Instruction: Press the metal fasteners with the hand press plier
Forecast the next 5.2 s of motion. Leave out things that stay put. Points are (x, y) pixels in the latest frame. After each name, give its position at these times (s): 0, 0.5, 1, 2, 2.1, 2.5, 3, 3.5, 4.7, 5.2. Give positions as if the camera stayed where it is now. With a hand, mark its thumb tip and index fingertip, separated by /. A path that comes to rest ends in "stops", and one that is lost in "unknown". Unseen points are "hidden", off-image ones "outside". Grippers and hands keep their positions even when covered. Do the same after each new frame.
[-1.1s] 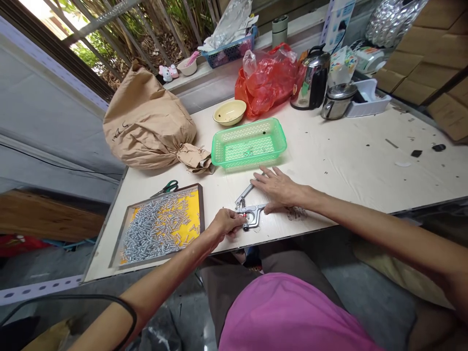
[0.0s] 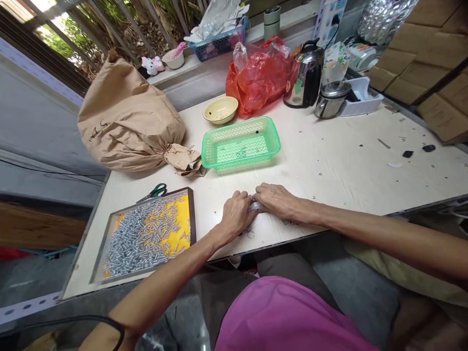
silver hand press plier: (254, 206) (249, 206) (242, 207) (278, 191) (271, 194) (249, 212) (240, 221) (236, 224) (238, 221) (243, 217)
left hand: (259, 208)/(253, 205) (257, 211)/(250, 196) (237, 220)/(235, 229) (232, 217)/(232, 222) (229, 181)/(229, 184) (178, 189)/(182, 189) (166, 210)/(169, 215) (172, 209)/(175, 211) (219, 234)/(215, 235) (241, 229)/(233, 243)
right hand: (258, 206)/(259, 203) (256, 208)/(256, 204) (257, 208)/(257, 211) (296, 201)/(291, 200) (291, 203)/(286, 202) (266, 215)/(265, 214) (255, 215)/(256, 217) (238, 209)/(231, 202) (240, 207)/(239, 208) (260, 212)/(259, 214)

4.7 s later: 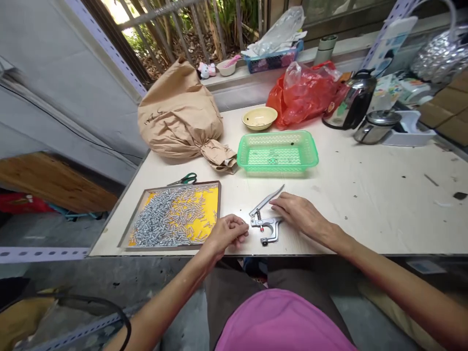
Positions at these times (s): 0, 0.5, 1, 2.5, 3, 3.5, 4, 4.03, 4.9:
silver hand press plier: (267, 219) (269, 218) (270, 217) (280, 226) (278, 221) (274, 217) (271, 218) (272, 219) (265, 220)
left hand: (250, 226)/(243, 227) (267, 229)/(258, 240) (270, 233)/(260, 242) (282, 243)/(267, 247) (278, 231)/(273, 216) (274, 219)/(272, 217) (277, 228)/(279, 230) (277, 230)/(279, 232) (209, 216)/(211, 220)
right hand: (272, 206)/(269, 208) (288, 217)/(286, 219) (292, 217)/(290, 224) (292, 234)/(287, 207) (285, 229)/(278, 207) (280, 215)/(281, 215) (282, 204)/(282, 205) (283, 201)/(283, 203) (288, 196)/(284, 201)

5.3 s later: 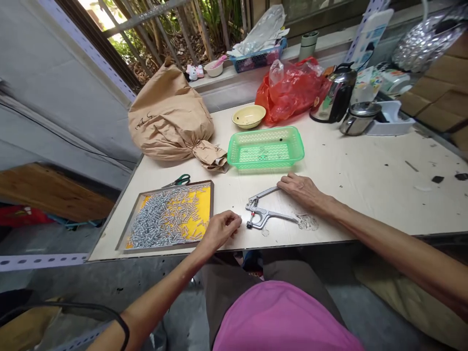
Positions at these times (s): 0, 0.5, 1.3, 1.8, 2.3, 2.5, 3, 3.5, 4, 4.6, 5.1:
silver hand press plier: (264, 211) (266, 212) (264, 213) (263, 215) (263, 224) (264, 225) (263, 225) (264, 218) (266, 217) (259, 219) (261, 221)
left hand: (241, 221)/(239, 226) (235, 223)/(242, 223) (251, 219)/(250, 224) (255, 225)/(251, 232) (255, 236)/(252, 242) (256, 236)/(252, 242) (253, 233)/(248, 234) (266, 225)/(263, 215) (266, 225)/(267, 216) (272, 232)/(278, 227) (242, 223)/(242, 230)
right hand: (285, 187)/(284, 191) (283, 188)/(279, 190) (280, 187)/(278, 190) (279, 190)/(277, 193) (276, 229)/(275, 202) (280, 238)/(275, 202) (278, 232)/(277, 213) (270, 223)/(270, 214) (270, 223)/(269, 210) (271, 198)/(268, 202) (283, 196)/(278, 197)

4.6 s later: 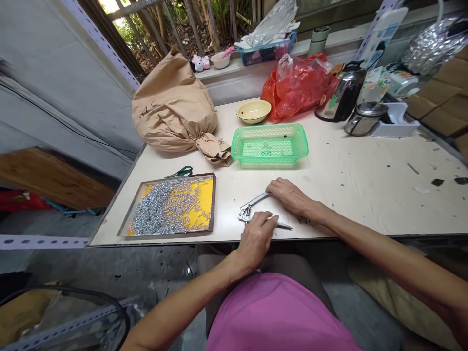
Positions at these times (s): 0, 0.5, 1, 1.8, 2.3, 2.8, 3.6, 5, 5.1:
silver hand press plier: (259, 212) (261, 213) (289, 196) (273, 205) (255, 216) (264, 210) (263, 210) (264, 216) (269, 213)
left hand: (272, 224)/(278, 220) (242, 214)/(241, 221) (254, 204)/(257, 204) (232, 129)/(237, 125) (200, 188)/(204, 191) (230, 198)/(229, 199) (253, 221)/(250, 227) (260, 222)/(258, 210) (265, 224)/(268, 204)
right hand: (272, 192)/(269, 196) (284, 190)/(279, 191) (318, 182)/(312, 181) (302, 187)/(295, 188) (275, 194)/(270, 195) (273, 186)/(271, 189) (272, 185)/(271, 187) (274, 222)/(266, 199) (275, 222)/(266, 197)

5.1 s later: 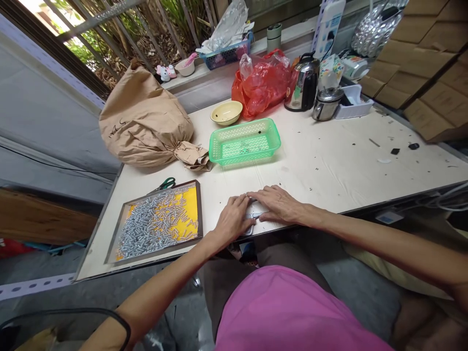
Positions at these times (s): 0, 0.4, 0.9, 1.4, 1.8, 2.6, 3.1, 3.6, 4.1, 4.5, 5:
left hand: (252, 222)/(251, 202) (260, 215)/(256, 204) (259, 214)/(257, 201) (236, 214)/(239, 208) (181, 209)/(185, 211) (236, 217)/(234, 222) (239, 217)/(238, 221) (239, 218)/(238, 222) (245, 228)/(239, 233) (246, 227)/(241, 233) (245, 222)/(240, 231)
right hand: (260, 218)/(249, 195) (266, 213)/(266, 204) (262, 210)/(264, 199) (262, 187)/(260, 190) (264, 186)/(260, 191) (263, 184)/(262, 187) (268, 181)/(266, 185) (269, 180)/(267, 184) (265, 207)/(262, 189) (273, 221)/(264, 188) (273, 218)/(271, 201)

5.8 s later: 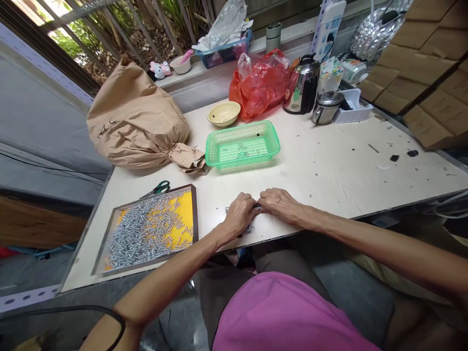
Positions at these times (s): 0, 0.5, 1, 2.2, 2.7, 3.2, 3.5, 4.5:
silver hand press plier: (255, 209) (243, 210) (252, 197) (254, 211) (246, 217) (245, 213) (246, 212) (248, 216)
left hand: (261, 209)/(257, 210) (219, 217)/(222, 219) (229, 227)/(233, 227) (174, 190)/(179, 194) (170, 206)/(173, 209) (238, 222)/(236, 228) (241, 222)/(236, 232) (246, 231)/(241, 241)
right hand: (259, 208)/(264, 206) (264, 207)/(263, 211) (275, 198)/(272, 198) (273, 216)/(271, 214) (263, 217)/(263, 217) (264, 209)/(264, 211) (266, 209)/(265, 211) (268, 211)/(267, 214)

